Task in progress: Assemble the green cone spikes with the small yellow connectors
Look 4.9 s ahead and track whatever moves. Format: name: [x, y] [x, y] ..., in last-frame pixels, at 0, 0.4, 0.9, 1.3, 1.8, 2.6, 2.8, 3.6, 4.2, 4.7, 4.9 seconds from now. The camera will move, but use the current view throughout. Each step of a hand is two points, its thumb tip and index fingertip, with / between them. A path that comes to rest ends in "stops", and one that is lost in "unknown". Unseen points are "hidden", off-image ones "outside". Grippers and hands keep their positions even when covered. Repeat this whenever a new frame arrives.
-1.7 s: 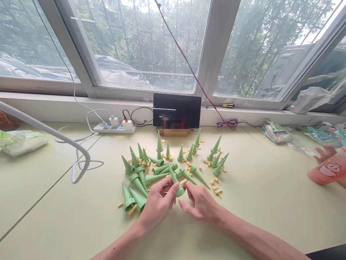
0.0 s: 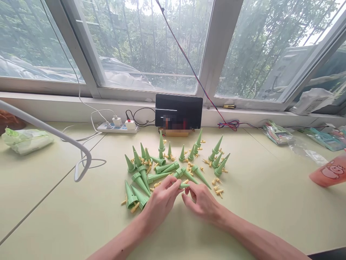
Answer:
left hand: [179, 188]/[184, 188] [180, 186]/[186, 180] [182, 181]/[185, 179] [184, 182]/[183, 175] [184, 184]/[183, 176] [185, 185]/[185, 177] [184, 186]/[185, 177] [184, 188]/[188, 180] [183, 188]/[189, 182] [184, 187]/[188, 181] [182, 185]/[186, 178]
right hand: [185, 195]/[191, 198] [190, 182]/[195, 195] [190, 182]/[194, 195] [187, 186]/[190, 194] [188, 189]/[193, 196] [187, 192]/[195, 196] stops

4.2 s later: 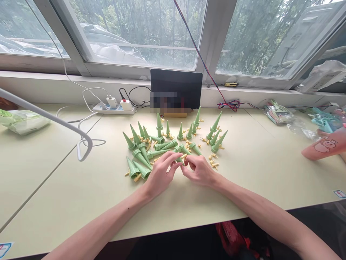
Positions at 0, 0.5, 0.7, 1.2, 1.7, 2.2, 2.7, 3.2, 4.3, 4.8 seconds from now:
green cone spike with yellow connector: [180, 160] [180, 161] [179, 163] [179, 166] [179, 166] [179, 166] [178, 165] [178, 165] [181, 169] [181, 168]
right hand: [183, 168]/[190, 169] [182, 168]/[189, 169] [181, 166]/[187, 170] [180, 171]/[186, 172] [181, 170]/[188, 175] [180, 170]/[187, 174] [180, 168]/[186, 173] [201, 140]/[197, 140] [192, 152]/[186, 152] [190, 152]/[187, 152]

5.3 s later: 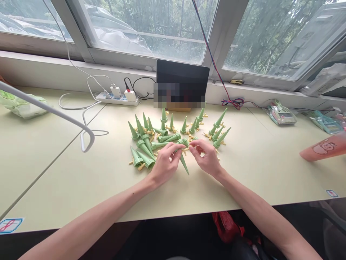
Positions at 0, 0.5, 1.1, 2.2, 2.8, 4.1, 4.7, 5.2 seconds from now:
right hand: [191, 148]/[189, 147] [189, 150]/[188, 150] [188, 151]/[186, 150] [187, 150]/[189, 156] [186, 152]/[186, 154] stops

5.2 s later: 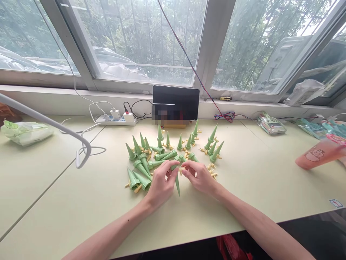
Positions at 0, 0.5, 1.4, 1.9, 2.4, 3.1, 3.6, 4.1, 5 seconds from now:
right hand: [183, 171]/[182, 172] [184, 170]/[182, 175] [183, 172]/[181, 170] [183, 170]/[183, 176] [182, 172]/[180, 171] [184, 170]/[187, 179] [183, 171]/[182, 171] [184, 171]/[186, 176] [183, 171]/[182, 173]

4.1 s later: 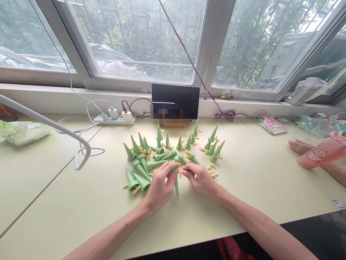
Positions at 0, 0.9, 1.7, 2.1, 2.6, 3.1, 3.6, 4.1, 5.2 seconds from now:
green cone spike with yellow connector: [176, 181] [176, 177] [176, 178] [177, 179] [176, 177] [176, 178] [177, 178] [176, 178] [183, 172]
right hand: [184, 171]/[186, 177] [183, 172]/[182, 173] [184, 170]/[188, 179] [185, 169]/[191, 180] [183, 172]/[182, 174] [184, 172]/[185, 176] [184, 171]/[187, 178] [184, 170]/[189, 178] [189, 161]/[191, 173]

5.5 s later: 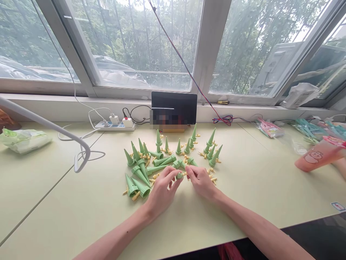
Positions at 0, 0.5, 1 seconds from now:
green cone spike with yellow connector: [180, 176] [176, 181] [177, 183]
left hand: [180, 178]/[184, 177] [181, 181]/[184, 181] [180, 182]/[183, 185]

